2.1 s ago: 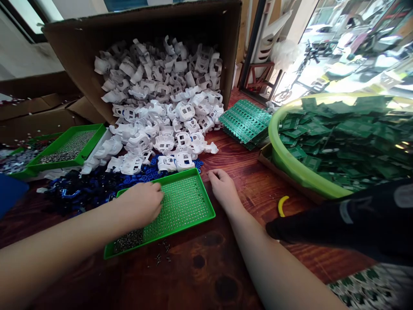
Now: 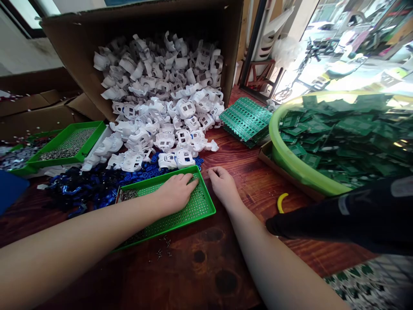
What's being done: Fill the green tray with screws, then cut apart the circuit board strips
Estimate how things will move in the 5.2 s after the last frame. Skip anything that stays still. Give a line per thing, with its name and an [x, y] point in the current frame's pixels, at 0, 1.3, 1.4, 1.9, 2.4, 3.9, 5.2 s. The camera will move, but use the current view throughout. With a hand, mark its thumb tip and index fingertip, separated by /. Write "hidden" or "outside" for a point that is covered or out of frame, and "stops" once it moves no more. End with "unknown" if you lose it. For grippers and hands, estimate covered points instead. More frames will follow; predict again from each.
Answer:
left hand: [189, 191]/[197, 180] [123, 213]/[126, 218] [137, 206]/[138, 212] [197, 189]/[199, 186] [193, 196]/[200, 189] [190, 199]/[200, 188] [144, 207]/[153, 209]

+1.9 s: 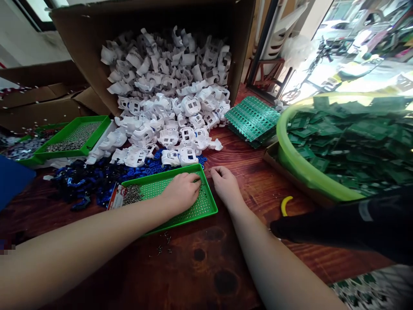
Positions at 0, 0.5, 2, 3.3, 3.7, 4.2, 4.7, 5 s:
left hand: [200, 188]/[201, 184] [196, 194]/[203, 187] [193, 197]/[203, 187] [146, 203]/[155, 205] [199, 184]/[202, 186] [193, 189]/[200, 179] [192, 190]/[201, 185] [192, 191]/[200, 178]

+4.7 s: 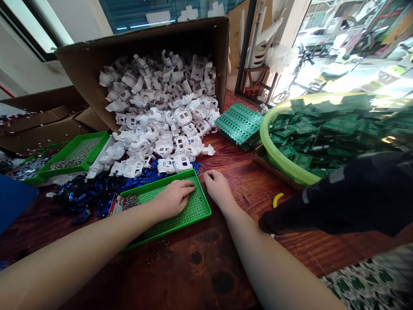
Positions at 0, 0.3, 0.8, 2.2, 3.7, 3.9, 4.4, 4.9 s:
left hand: [187, 195]/[196, 190] [187, 196]/[194, 183] [187, 197]/[193, 185] [197, 204]/[199, 197] [194, 211]/[200, 203] [193, 211]/[199, 202] stops

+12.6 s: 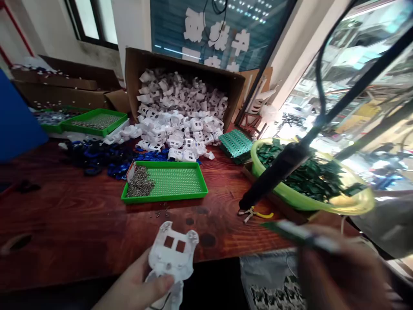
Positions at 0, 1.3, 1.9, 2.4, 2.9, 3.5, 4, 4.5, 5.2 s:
white plastic housing: hidden outside outside outside [138, 277] [151, 284] [116, 258] [114, 221] [111, 223]
small green circuit board: [298, 235] [167, 270] [166, 269] [155, 269] [143, 247] [154, 255] [119, 231] [109, 206] [108, 208]
right hand: [304, 242]/[314, 234] [188, 292]/[176, 285] [184, 288]/[171, 268] [162, 292]/[155, 263] [175, 252]/[174, 230] [159, 258]/[168, 253] [172, 243]/[170, 229] [173, 244]/[168, 235] [174, 244]/[168, 236]

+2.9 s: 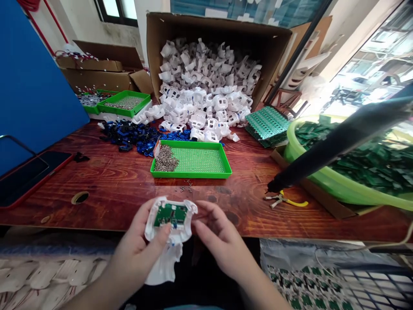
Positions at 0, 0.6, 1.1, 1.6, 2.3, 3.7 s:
white plastic housing: [168, 239] [178, 246] [148, 221] [145, 192] stops
small green circuit board: [171, 215] [180, 224] [149, 200] [140, 179] [139, 181] [131, 177]
small blue plastic piece: hidden hidden hidden hidden [145, 151] [130, 197]
left hand: [171, 218]/[161, 198] [177, 230]/[172, 207] [147, 203]/[140, 192] [138, 187]/[125, 173] [143, 154]/[145, 154] [135, 218]/[121, 181]
right hand: [202, 224]/[200, 205] [187, 225]/[194, 223] [197, 215]/[195, 203] [197, 217]/[193, 209] [198, 217]/[193, 210] [136, 198]/[134, 198]

